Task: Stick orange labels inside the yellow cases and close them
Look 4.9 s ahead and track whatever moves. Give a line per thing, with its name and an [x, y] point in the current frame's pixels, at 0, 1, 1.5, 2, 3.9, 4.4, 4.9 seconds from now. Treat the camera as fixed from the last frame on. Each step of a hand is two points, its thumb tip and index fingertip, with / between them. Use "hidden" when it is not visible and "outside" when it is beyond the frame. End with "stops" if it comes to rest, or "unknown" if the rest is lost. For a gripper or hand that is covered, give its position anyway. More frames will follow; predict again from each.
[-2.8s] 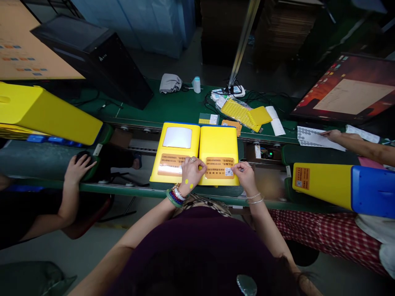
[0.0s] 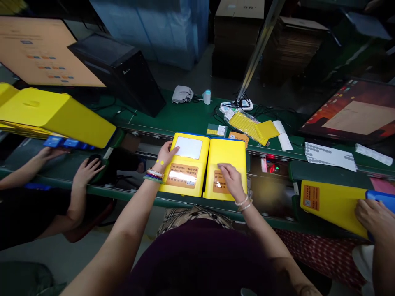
yellow case with blue lid: [185, 164] [187, 163] [187, 163] [187, 163] hidden [188, 173] [188, 170]
yellow case with blue lid: [226, 168] [226, 168] [226, 168] [226, 168] hidden hidden [224, 177]
white backing paper: [188, 147] [265, 179] hidden hidden hidden hidden hidden
left hand: [178, 148]/[174, 143] [240, 187]/[242, 173] [243, 214]/[250, 196] [215, 217]/[222, 204] unknown
right hand: [221, 169]/[216, 166] [269, 178]/[267, 178] unknown

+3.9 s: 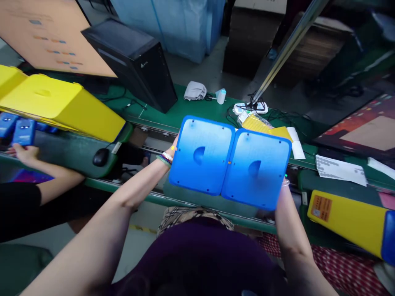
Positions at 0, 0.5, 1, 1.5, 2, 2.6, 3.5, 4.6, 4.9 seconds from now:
orange label with QR code: hidden hidden hidden hidden [250, 143] [253, 140] [225, 179] [221, 171] [199, 169]
white backing paper: hidden hidden hidden hidden hidden hidden [217, 169] [202, 192] [201, 192]

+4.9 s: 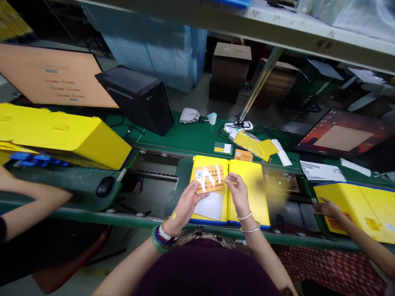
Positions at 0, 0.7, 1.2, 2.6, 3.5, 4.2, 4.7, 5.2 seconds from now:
orange label with QR code: [209, 178] [214, 168] stops
white backing paper: [209, 206] [209, 206] [209, 206] [209, 206] [209, 214] hidden hidden hidden
left hand: [199, 182]/[205, 179] [202, 166]/[200, 169] [198, 168]/[197, 172] [198, 168]/[198, 172] [216, 175]/[217, 163] [203, 172]/[195, 170] [194, 173]/[193, 174] [196, 171]/[192, 169]
right hand: [224, 181]/[224, 177] [226, 172]/[227, 173] [224, 171]/[223, 174] [225, 172]/[223, 174] [215, 205]/[214, 206] unknown

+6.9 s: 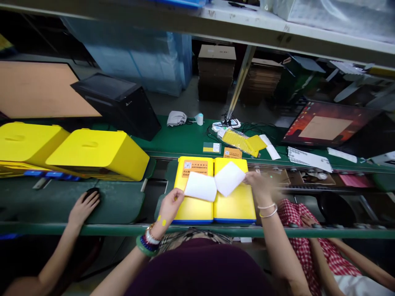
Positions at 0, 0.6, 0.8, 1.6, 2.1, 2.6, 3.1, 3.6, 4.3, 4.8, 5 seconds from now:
orange label with QR code: [230, 178] [218, 173] [222, 176] [236, 169] stops
white backing paper: [201, 187] [188, 193] stops
left hand: [184, 194]/[183, 199] [209, 179]/[215, 177] [217, 180]/[219, 177] [225, 166]/[222, 169] [220, 166]/[220, 170] [221, 166]/[220, 170] stops
right hand: [246, 174]/[245, 177] [218, 192]/[214, 192] [239, 181]/[239, 178] [249, 172]/[249, 174] stops

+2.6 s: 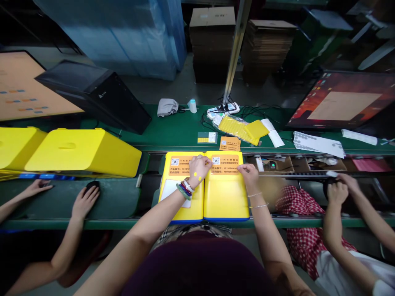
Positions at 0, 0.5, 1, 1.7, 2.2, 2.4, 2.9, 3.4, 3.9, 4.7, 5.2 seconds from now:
white backing paper: [176, 193] [176, 193] [176, 193] [176, 193] [176, 193] [176, 193] [176, 193] [175, 198] [177, 203] [236, 198] hidden
left hand: [211, 163]/[211, 166] [211, 163]/[211, 166] [212, 162]/[211, 166] [213, 163]/[211, 166] [213, 162]/[211, 166] [214, 163]/[210, 165] [191, 158]/[189, 153] [166, 195]/[161, 188] [167, 199]/[166, 185] [235, 169]/[237, 156] [254, 221]/[261, 207]
right hand: [239, 167]/[239, 169] [239, 167]/[239, 169] [240, 167]/[239, 169] [240, 167]/[240, 168] [240, 167]/[239, 168] [240, 167]/[241, 169] [207, 175]/[210, 160] [242, 169]/[245, 161] [174, 213]/[173, 204] [254, 205]/[246, 198] unknown

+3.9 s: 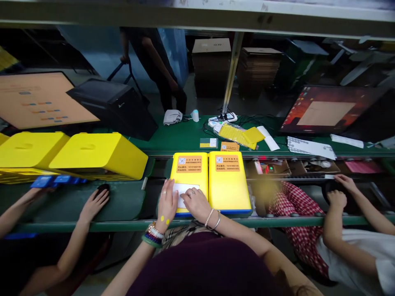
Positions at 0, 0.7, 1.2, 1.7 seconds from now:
white backing paper: [185, 195] [243, 189] hidden hidden
left hand: [176, 191]/[174, 180] [235, 166]/[237, 155] [254, 207]/[260, 197] unknown
right hand: [182, 204]/[180, 196] [253, 194]/[246, 189] unknown

